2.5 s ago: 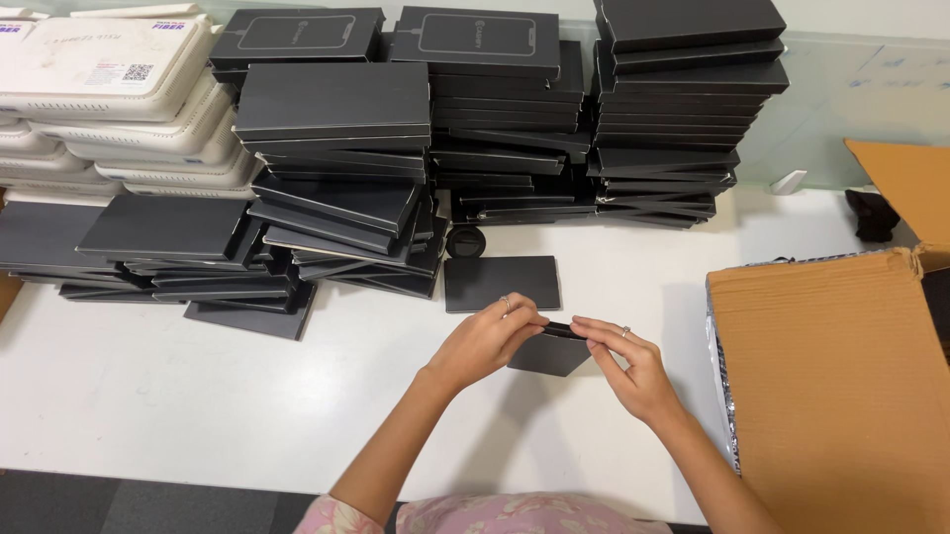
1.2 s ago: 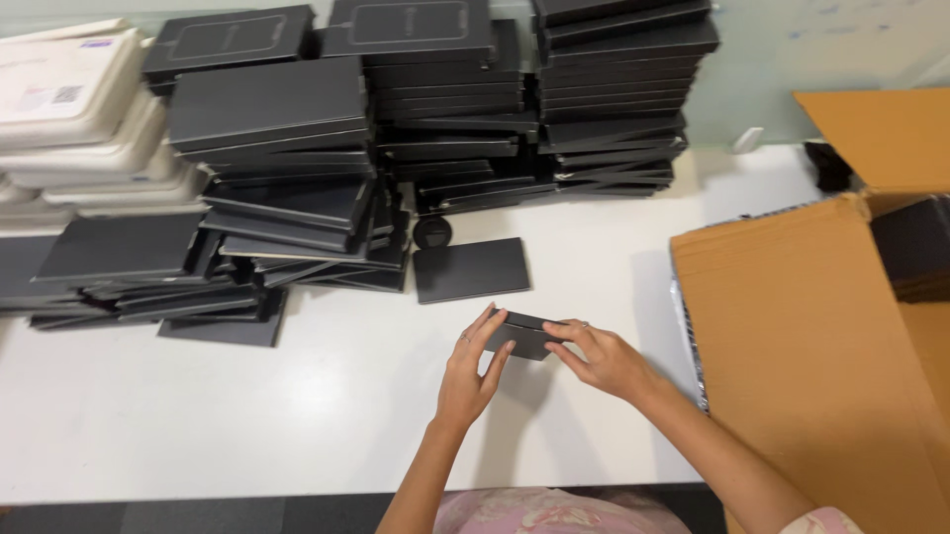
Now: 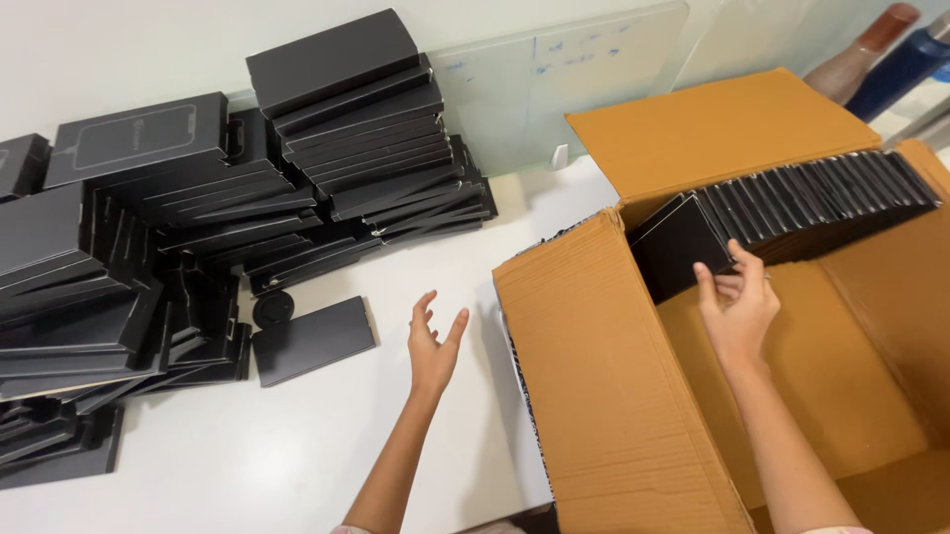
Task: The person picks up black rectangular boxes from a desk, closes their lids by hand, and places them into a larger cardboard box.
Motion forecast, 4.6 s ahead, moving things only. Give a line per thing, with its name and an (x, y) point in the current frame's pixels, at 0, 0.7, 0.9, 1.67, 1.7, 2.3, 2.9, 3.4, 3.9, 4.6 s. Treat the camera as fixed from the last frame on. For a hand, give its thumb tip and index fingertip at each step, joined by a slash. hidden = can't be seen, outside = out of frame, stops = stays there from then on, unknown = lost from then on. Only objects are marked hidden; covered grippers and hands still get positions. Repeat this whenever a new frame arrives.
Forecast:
slim black rectangular box: (683, 245) (655, 233) (661, 232) (670, 239) stops
slim black rectangular box: (313, 341) (313, 341) (313, 341) (313, 341) (313, 341) (313, 341) (321, 375) (299, 409) (311, 421) (315, 422)
left hand: (465, 314)/(433, 293) (460, 341)/(431, 328) (457, 342)/(428, 328) (390, 349)/(362, 336) (384, 351)/(356, 339) (276, 388)/(259, 383) (268, 384)/(265, 380) (304, 410)/(301, 386) (311, 425)/(314, 404) (310, 406)/(321, 423)
right hand: (700, 266)/(731, 240) (660, 250)/(687, 233) (667, 249)/(690, 240) (581, 251)/(604, 232) (562, 260)/(582, 239) (378, 387)/(385, 350) (376, 425)/(390, 391) (334, 405)/(329, 377) (342, 412)/(339, 396) (333, 405)/(330, 386)

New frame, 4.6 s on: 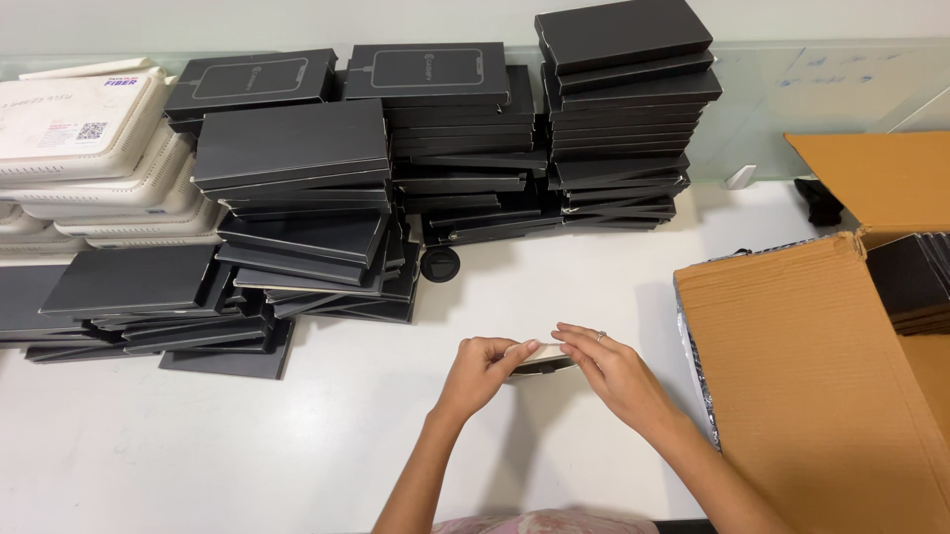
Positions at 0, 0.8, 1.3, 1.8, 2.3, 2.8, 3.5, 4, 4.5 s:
left hand: (535, 346)/(528, 366) (541, 347)/(530, 325) (513, 363)/(525, 326) (508, 365)/(513, 321) (512, 363)/(517, 333) (506, 359)/(515, 333) (519, 350)/(513, 340) (493, 348)/(510, 330) (494, 354)/(509, 327)
right hand: (567, 350)/(558, 332) (563, 352)/(553, 329) (562, 359)/(548, 333) (574, 367)/(555, 343) (573, 366)/(566, 368) (569, 366)/(561, 370) (576, 363)/(569, 365) (583, 357)/(553, 337) (591, 368)/(546, 362)

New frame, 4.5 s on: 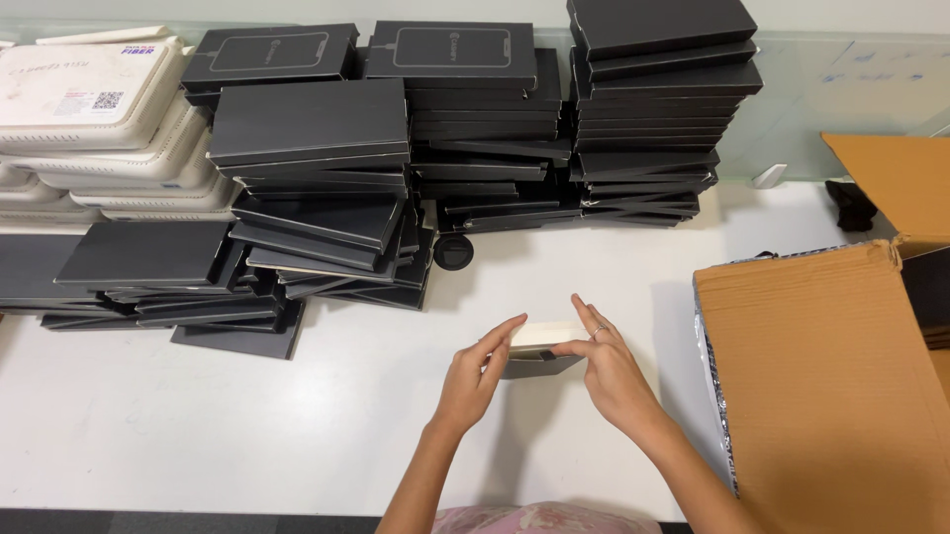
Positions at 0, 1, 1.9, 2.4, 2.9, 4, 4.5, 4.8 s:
slim black rectangular box: (539, 356) (533, 354) (547, 354) (550, 355) (546, 359) (547, 364) (543, 373) (571, 366)
left hand: (505, 342)/(522, 316) (498, 334)/(518, 316) (514, 338)/(520, 312) (552, 351)/(519, 308) (530, 342)/(529, 330) (532, 370)/(531, 354) (539, 367)/(529, 333) (547, 348)/(532, 318)
right hand: (603, 362)/(557, 353) (582, 355)/(552, 348) (591, 342)/(589, 320) (589, 345)/(589, 318) (591, 350)/(580, 340) (581, 364)/(575, 354) (567, 383)/(573, 364) (613, 372)/(614, 357)

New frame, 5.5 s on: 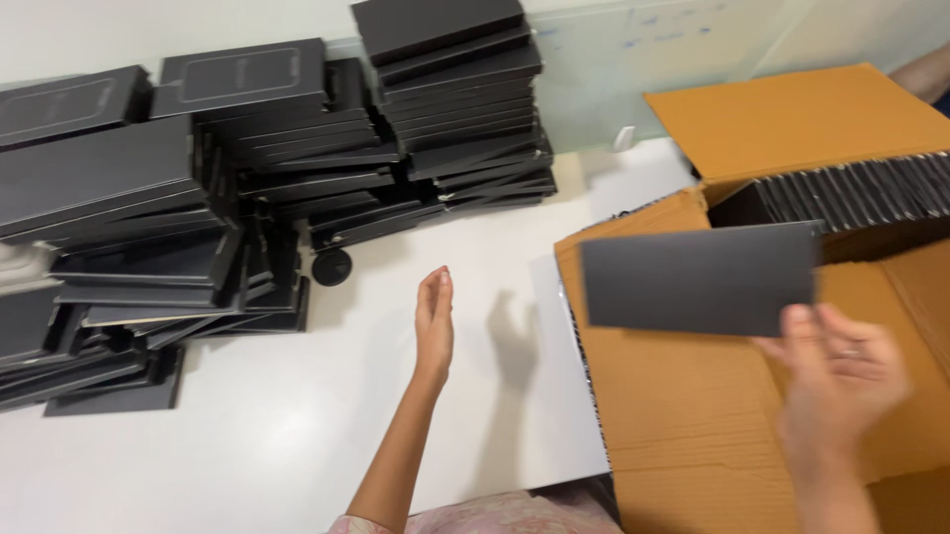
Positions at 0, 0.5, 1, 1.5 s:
slim black rectangular box: (701, 280) (820, 226) (743, 220) (728, 220)
left hand: (444, 278)/(446, 270) (471, 281)/(475, 278) (477, 286)/(476, 283) (480, 292)/(478, 289)
right hand: (800, 310)/(807, 316) (897, 254)/(915, 252) (761, 219)/(780, 224) (738, 238)/(758, 237)

